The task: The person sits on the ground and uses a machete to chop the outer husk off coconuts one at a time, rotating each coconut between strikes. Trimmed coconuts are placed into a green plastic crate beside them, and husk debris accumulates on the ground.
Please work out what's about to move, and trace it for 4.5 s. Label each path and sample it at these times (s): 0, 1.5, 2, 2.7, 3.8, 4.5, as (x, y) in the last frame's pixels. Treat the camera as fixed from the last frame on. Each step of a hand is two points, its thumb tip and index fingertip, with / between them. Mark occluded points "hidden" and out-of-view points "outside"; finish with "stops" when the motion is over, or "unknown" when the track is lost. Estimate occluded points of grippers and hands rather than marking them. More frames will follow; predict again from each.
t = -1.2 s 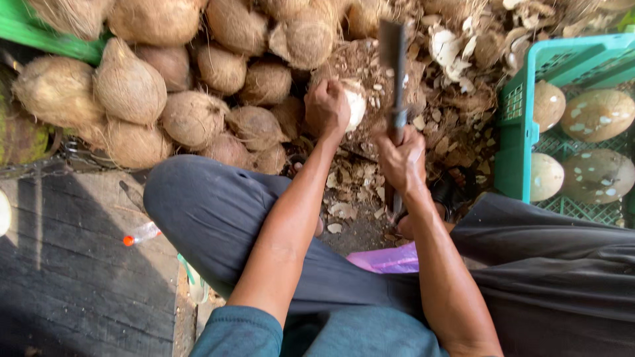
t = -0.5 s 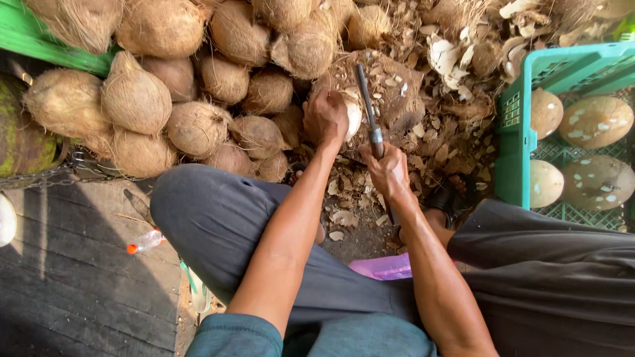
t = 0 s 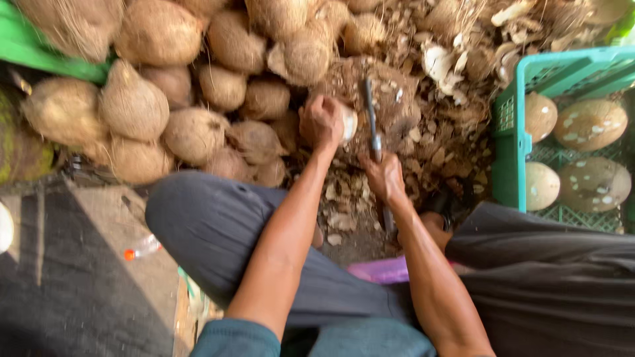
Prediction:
machete with dark blade: (375, 141) (372, 145) (408, 114) (377, 144) (394, 132) (398, 129)
left hand: (331, 91)/(332, 97) (328, 85)/(329, 103) (343, 95)/(325, 89) (333, 84)/(317, 103) (336, 90)/(329, 101) (341, 91)/(337, 96)
right hand: (365, 151)/(368, 163) (363, 157)/(371, 166) (387, 140)/(390, 152) (371, 157)/(377, 172) (386, 149)/(393, 166) (377, 149)/(385, 159)

